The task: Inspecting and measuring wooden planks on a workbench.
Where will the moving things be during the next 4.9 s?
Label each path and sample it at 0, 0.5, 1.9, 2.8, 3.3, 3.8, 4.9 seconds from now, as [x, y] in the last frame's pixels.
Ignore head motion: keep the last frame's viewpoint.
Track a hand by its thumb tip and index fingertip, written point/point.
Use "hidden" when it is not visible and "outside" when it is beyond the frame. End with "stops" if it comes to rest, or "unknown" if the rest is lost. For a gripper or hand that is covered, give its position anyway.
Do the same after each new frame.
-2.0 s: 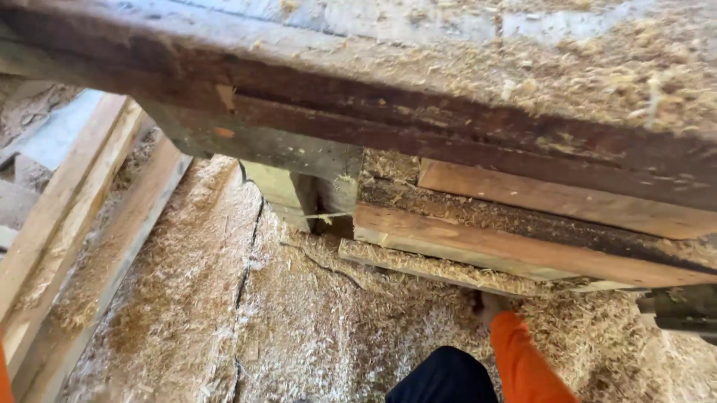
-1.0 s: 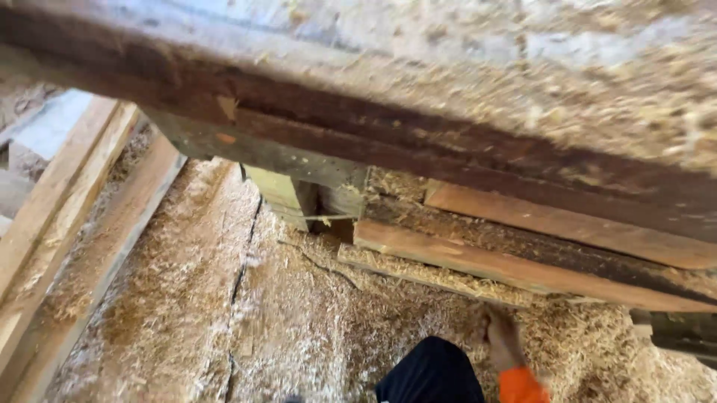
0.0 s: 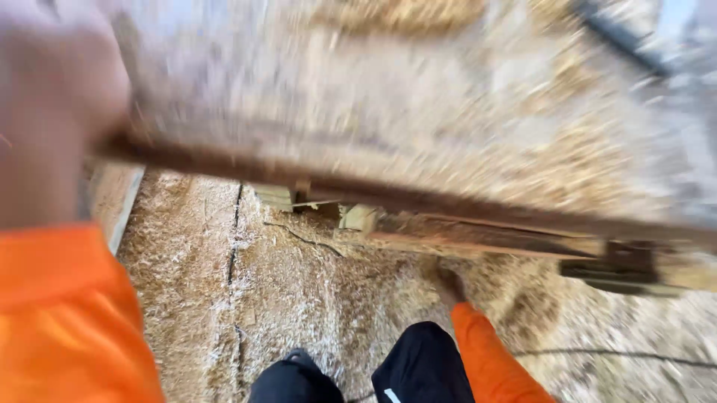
metal try square with black handle: [627, 43] [683, 32] outside outside outside [674, 42] outside
left hand: [62, 33]/[52, 48] outside [368, 15]/outside [361, 16]/outside [363, 9]/outside [377, 10]/outside outside
right hand: [428, 277]/[426, 290] [578, 110]/[597, 77] outside outside outside outside [159, 368]/[134, 369]

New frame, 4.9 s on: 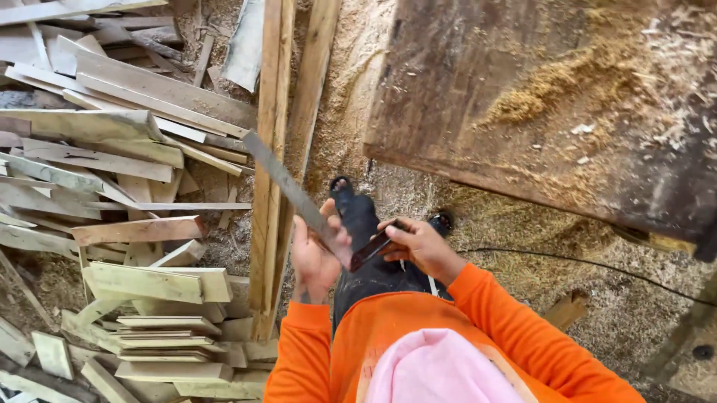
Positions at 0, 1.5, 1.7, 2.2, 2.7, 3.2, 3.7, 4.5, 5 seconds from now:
metal try square with black handle: [314, 213] [239, 163] [224, 119] [205, 50] [213, 47] [216, 48] [219, 97] [257, 201] [304, 174]
long yellowish rabbeted wooden plank: [272, 134] [282, 102] [272, 90] [264, 78] [254, 66] [245, 56] [237, 42] [234, 22] [234, 22]
left hand: [292, 216]/[330, 203] [237, 173]/[240, 186] [221, 124]/[221, 135] [201, 59]/[188, 59] [200, 57]/[190, 55] [205, 56]/[199, 50] [213, 100]/[209, 115] [252, 208]/[248, 225] [295, 194]/[296, 202]
right hand: [391, 229]/[382, 228] [277, 82]/[292, 80] [264, 73]/[275, 69] [259, 72]/[274, 59] [256, 77]/[274, 70] [259, 85]/[279, 77] [262, 85]/[285, 79] [290, 203]/[297, 205] [308, 194]/[303, 184]

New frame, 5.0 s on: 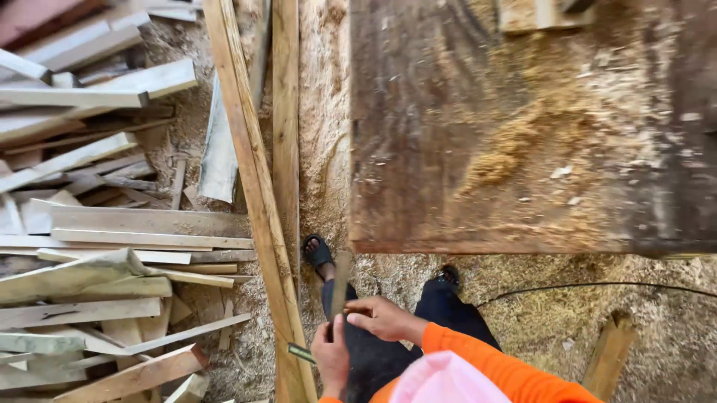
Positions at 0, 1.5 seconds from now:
metal try square with black handle: [338, 297] [492, 197]
left hand: [336, 320]/[337, 326] [335, 248]/[331, 242]
right hand: [351, 320]/[343, 310] [493, 219]/[484, 227]

